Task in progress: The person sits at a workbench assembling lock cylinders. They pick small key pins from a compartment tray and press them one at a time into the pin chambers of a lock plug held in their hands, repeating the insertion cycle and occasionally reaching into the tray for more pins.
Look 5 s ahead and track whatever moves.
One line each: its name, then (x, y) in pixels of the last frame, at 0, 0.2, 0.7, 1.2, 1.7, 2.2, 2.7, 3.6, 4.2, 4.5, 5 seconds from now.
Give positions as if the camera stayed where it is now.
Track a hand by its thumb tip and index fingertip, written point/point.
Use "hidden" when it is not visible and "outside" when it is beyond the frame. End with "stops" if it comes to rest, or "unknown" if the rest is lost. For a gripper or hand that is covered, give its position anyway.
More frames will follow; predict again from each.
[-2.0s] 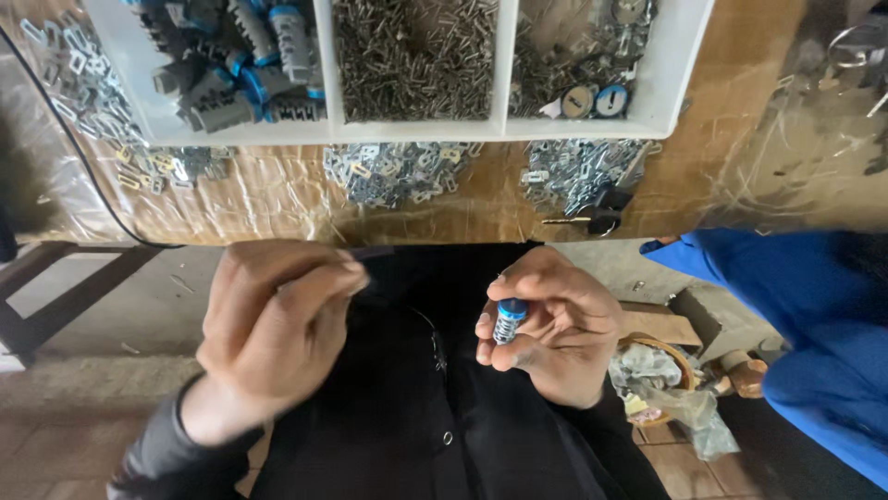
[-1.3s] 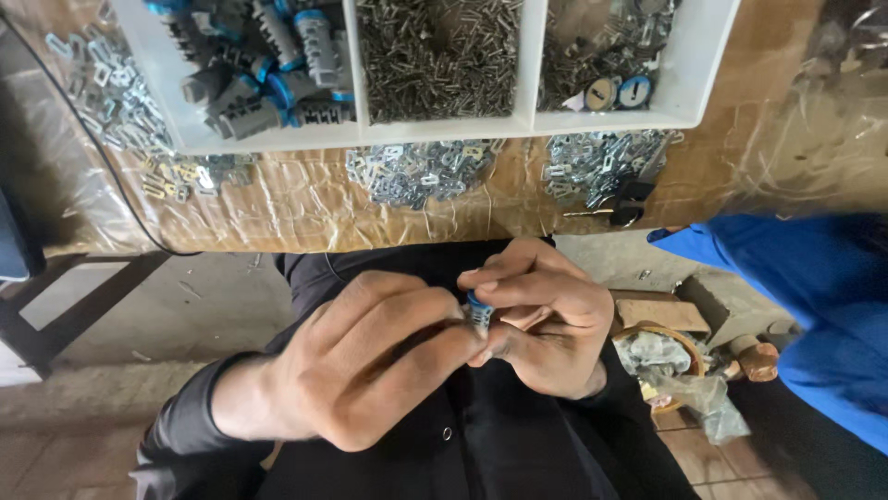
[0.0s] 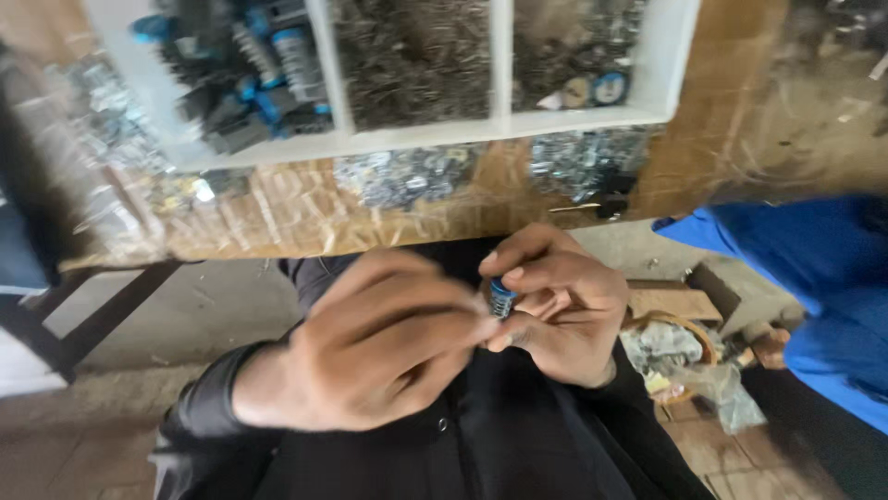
grey lock plug with blue cap: (501, 299) (496, 295) (656, 287) (607, 183) (390, 239) hidden hidden hidden hidden hidden hidden
black-headed keys on a ring: (608, 200) (608, 200) (602, 181) (417, 290) (270, 296) hidden hidden hidden hidden hidden hidden
grey lock plug with blue cap: hidden hidden hidden hidden hidden hidden hidden (550, 14) outside (528, 30) (521, 55)
left hand: (479, 309)/(481, 301) (476, 328)/(487, 323) (548, 232)/(601, 193) (420, 248)/(401, 197) (304, 286)/(296, 266) unknown
right hand: (506, 327)/(519, 273) (492, 328)/(496, 287) (664, 300)/(661, 263) (596, 191)/(616, 162) (409, 248)/(409, 221) (562, 196)/(611, 82) (499, 123)/(502, 73) (534, 60)/outside (498, 33)/outside (499, 97)/outside (499, 104)/(562, 6)

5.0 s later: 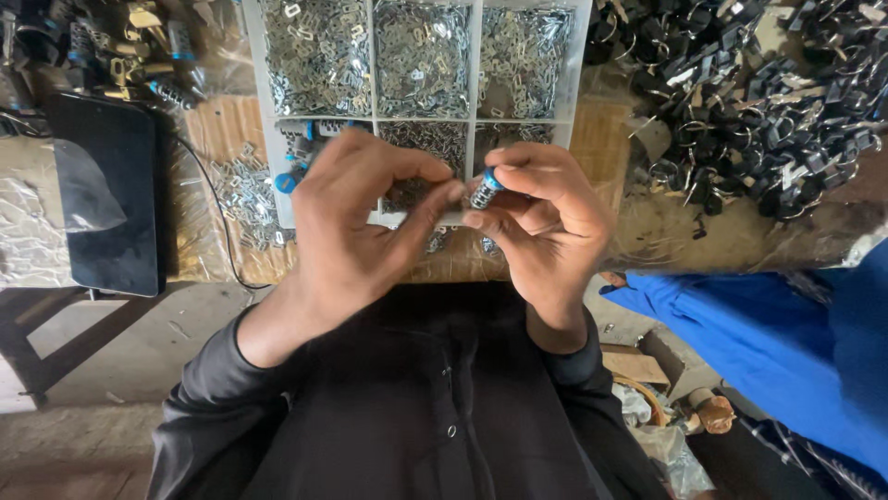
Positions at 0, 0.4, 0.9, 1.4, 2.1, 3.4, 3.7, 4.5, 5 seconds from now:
left hand: (444, 187)/(436, 172) (468, 190)/(456, 172) (465, 189)/(442, 180) (446, 153)/(449, 143) (453, 200)/(442, 181) (462, 192)/(433, 184) (462, 186)/(423, 184) (456, 186)/(450, 170) (444, 176)/(445, 159)
right hand: (472, 212)/(504, 173) (479, 211)/(508, 185) (473, 211)/(503, 185) (477, 201)/(516, 164) (475, 206)/(504, 177) (464, 207)/(491, 178) (465, 207)/(492, 187) (471, 208)/(507, 179) (471, 204)/(505, 173)

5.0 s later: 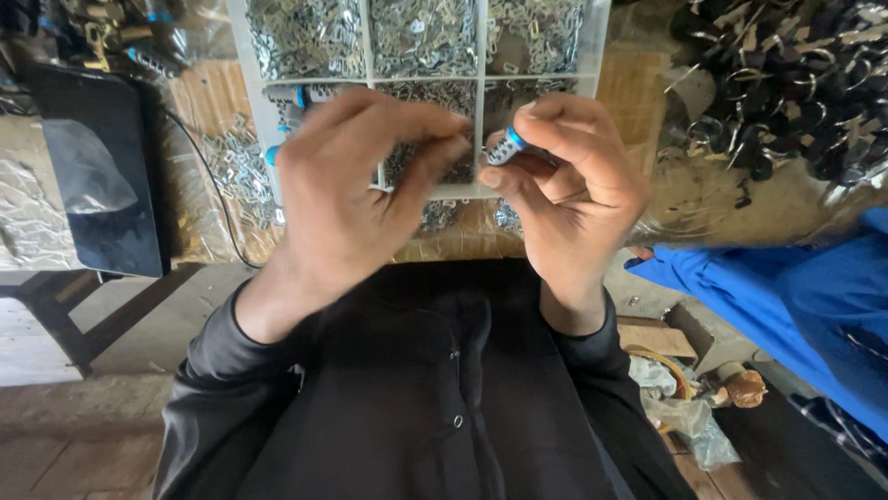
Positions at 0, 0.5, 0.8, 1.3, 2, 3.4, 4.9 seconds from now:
grey lock plug with blue cap: (505, 147) (504, 146) (500, 150) (468, 204) (514, 138) (498, 157) (505, 147)
left hand: (451, 140)/(450, 119) (464, 165)/(454, 133) (469, 168)/(454, 140) (459, 225)/(447, 176) (439, 131)/(449, 117) (468, 156)/(441, 137) (436, 144)/(441, 127)
right hand: (483, 172)/(520, 135) (485, 173)/(522, 132) (484, 171)/(511, 143) (459, 202)/(471, 177) (489, 165)/(530, 126) (477, 181)/(516, 146) (491, 182)/(527, 137)

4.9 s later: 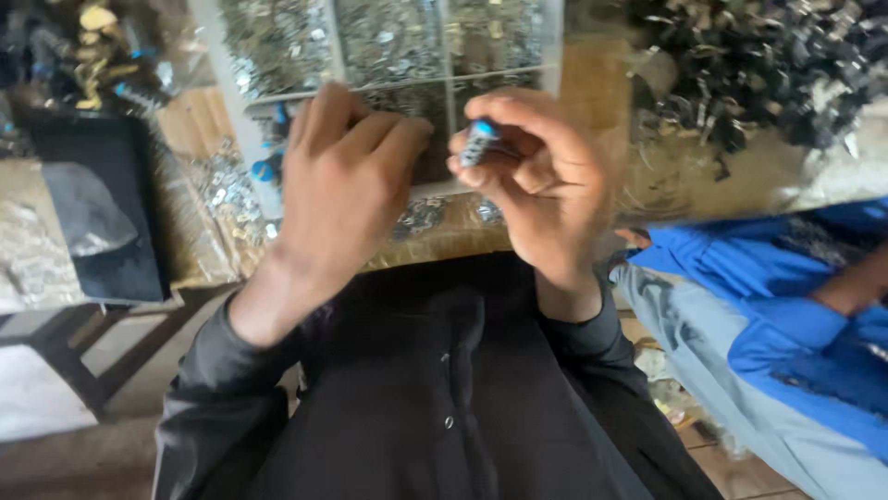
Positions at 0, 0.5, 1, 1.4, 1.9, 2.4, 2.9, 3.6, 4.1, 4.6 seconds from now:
grey lock plug with blue cap: (477, 142) (572, 266) (561, 263) (649, 264) (618, 230) (509, 297) (478, 289) (480, 298) (474, 292) (431, 339)
black-headed keys on a ring: hidden hidden hidden (561, 308) (570, 209) stops
left hand: (413, 147)/(415, 129) (723, 118)/(748, 91) unknown
right hand: (469, 176)/(497, 129) (555, 289)/(589, 262) (546, 282)/(573, 257) (620, 271)/(672, 253) (591, 250)/(646, 215) (506, 320)/(525, 279) (474, 312)/(489, 283) (474, 320)/(487, 283) (472, 317)/(476, 283) (441, 339)/(435, 316)

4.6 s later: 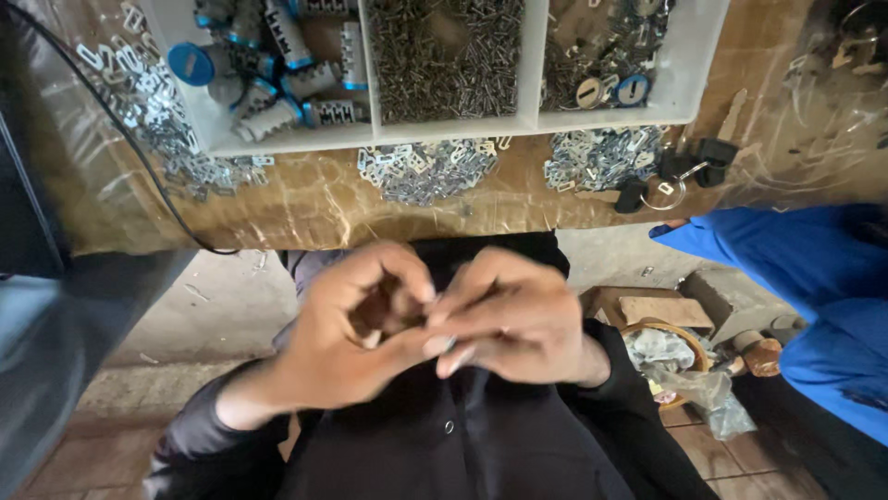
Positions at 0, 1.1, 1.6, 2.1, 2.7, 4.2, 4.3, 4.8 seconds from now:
grey lock plug with blue cap: (451, 343) (478, 333) (582, 307) (544, 300) (422, 317) (469, 303) (453, 294) (466, 296)
left hand: (444, 321)/(448, 312) (467, 338)/(481, 315) (504, 249)/(543, 208) (453, 271)/(475, 259) (394, 323)/(373, 276) (457, 308)/(461, 298) (436, 315)/(436, 303) (384, 250)/(387, 221)
right hand: (463, 341)/(458, 312) (483, 340)/(489, 304) (580, 333)/(592, 290) (542, 326)/(556, 280) (434, 341)/(427, 303) (473, 336)/(475, 285) (459, 334)/(456, 283) (464, 331)/(475, 274)

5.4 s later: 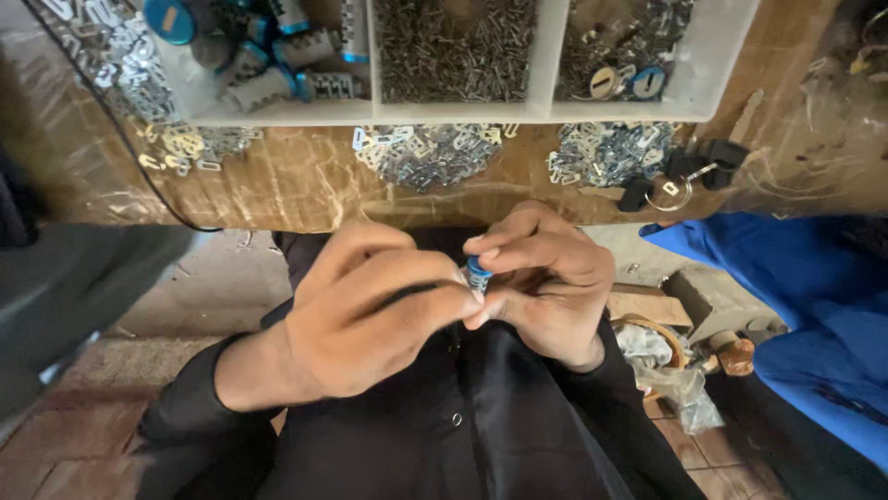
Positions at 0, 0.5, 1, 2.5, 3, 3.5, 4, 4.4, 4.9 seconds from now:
grey lock plug with blue cap: (476, 278) (439, 281) (482, 279) (579, 257) (409, 265) (532, 218) (701, 152) outside hidden
black-headed keys on a ring: (681, 178) (681, 178) (681, 178) (487, 262) (302, 189) (475, 255) (824, 29) outside hidden
left hand: (454, 308)/(458, 295) (363, 249)/(337, 200) (339, 239)/(338, 221) (473, 215)/(481, 185) (314, 229)/(310, 220) (449, 271)/(466, 257) (232, 18)/outside (260, 1)/outside (369, 33)/(359, 3)
right hand: (471, 305)/(485, 260) (434, 311)/(437, 261) (472, 315)/(489, 259) (584, 268)/(583, 245) (422, 280)/(412, 249) (504, 290)/(508, 266) (788, 60)/(873, 2) outside (463, 73)/outside

